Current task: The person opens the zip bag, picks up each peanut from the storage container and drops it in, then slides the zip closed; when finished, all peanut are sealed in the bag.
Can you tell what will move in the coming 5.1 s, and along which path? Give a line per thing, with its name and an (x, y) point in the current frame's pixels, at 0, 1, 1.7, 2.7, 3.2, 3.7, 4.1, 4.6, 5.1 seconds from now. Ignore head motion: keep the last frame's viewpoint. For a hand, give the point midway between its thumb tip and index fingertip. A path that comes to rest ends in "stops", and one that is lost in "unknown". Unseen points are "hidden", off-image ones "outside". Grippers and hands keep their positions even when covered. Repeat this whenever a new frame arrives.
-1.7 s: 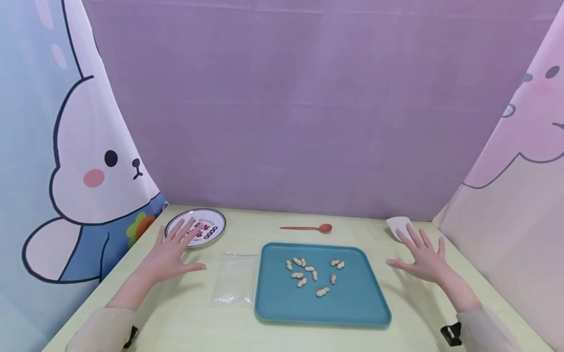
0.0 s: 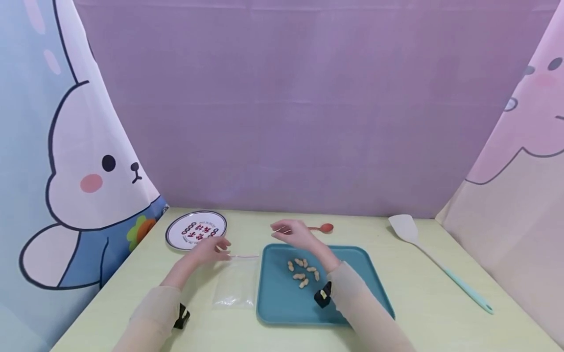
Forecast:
clear zip bag: (236, 282) (230, 281) (227, 269) (228, 269) (227, 268) (229, 266) (231, 261) (236, 257) (238, 255)
left hand: (227, 253) (230, 253) (233, 235) (243, 247) (241, 245) (243, 244) (240, 246) (233, 250) (237, 245)
right hand: (270, 232) (246, 254) (247, 251) (246, 252) (245, 248) (247, 246) (249, 242) (258, 239) (257, 238)

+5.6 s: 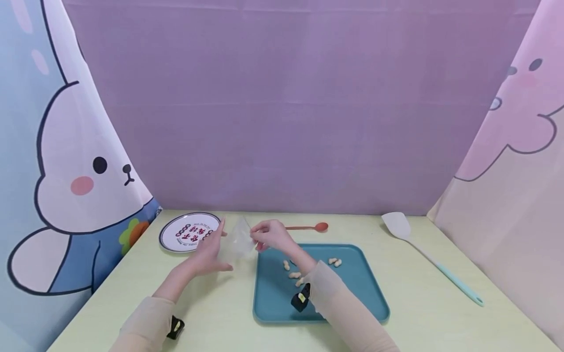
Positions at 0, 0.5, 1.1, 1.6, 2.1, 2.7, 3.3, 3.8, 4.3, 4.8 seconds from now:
left hand: (226, 243) (231, 244) (239, 240) (239, 239) (242, 242) stops
right hand: (248, 235) (248, 234) (242, 238) (243, 240) (255, 238) (310, 243) (336, 260) (337, 267) (341, 272) (333, 255)

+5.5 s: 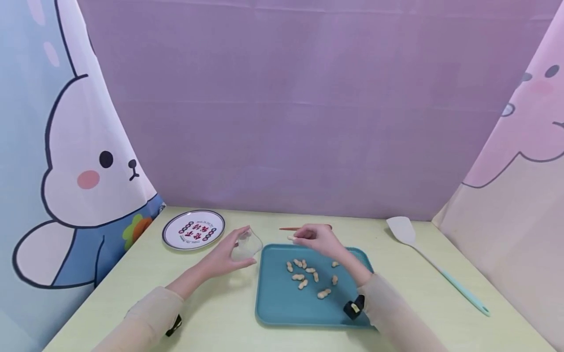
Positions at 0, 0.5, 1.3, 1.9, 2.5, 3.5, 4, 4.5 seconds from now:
peanut in shell: (292, 239) (262, 240) hidden hidden hidden hidden hidden hidden
peanut in shell: (335, 280) (335, 280) (335, 280) (335, 280) (335, 280) (332, 283) (333, 277) (315, 256)
right hand: (292, 240) (262, 240) (256, 242) (286, 247) (323, 269) (332, 283) (333, 278) (315, 258)

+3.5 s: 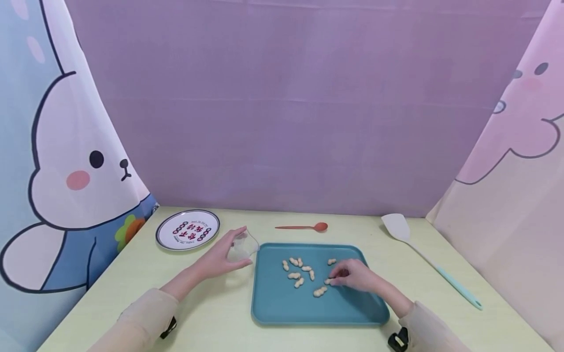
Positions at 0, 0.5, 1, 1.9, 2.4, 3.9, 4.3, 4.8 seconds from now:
peanut in shell: (329, 281) (330, 275) (312, 254) (256, 244) hidden hidden hidden hidden
right hand: (329, 281) (330, 277) (311, 257) (255, 245) (251, 246) (318, 280) (320, 290) (321, 292)

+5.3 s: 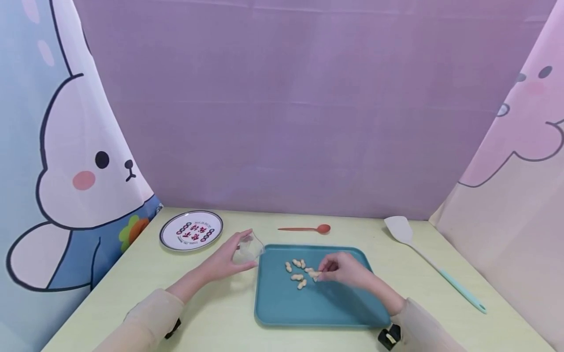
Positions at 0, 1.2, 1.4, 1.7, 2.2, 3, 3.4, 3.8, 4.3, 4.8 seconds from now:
large peanut in shell: (316, 275) (257, 248) hidden hidden hidden hidden hidden hidden hidden hidden
peanut in shell: (335, 263) (335, 263) (335, 263) (335, 263) (335, 263) (335, 263) (334, 263) (333, 262) (328, 252) (305, 246)
right hand: (317, 277) (258, 247) (258, 246) (265, 243) (302, 241) (328, 256) (332, 263) (333, 265) (327, 254) (304, 248)

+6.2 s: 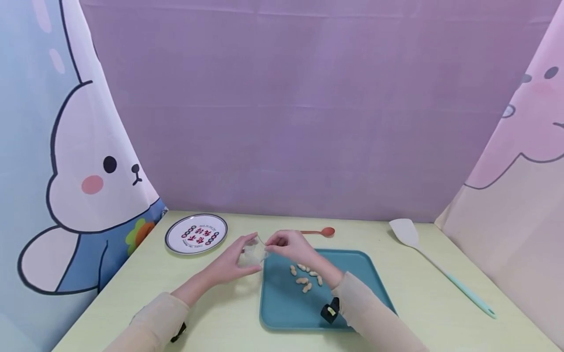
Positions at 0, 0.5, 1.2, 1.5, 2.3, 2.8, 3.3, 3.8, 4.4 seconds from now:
peanut in shell: (314, 273) (314, 273) (314, 273) (314, 273) (316, 270) (318, 261) (303, 244) (276, 241) hidden
right hand: (264, 248) (289, 251) (311, 265) (312, 271) (314, 271) (316, 263) (301, 246) (275, 243) (258, 249)

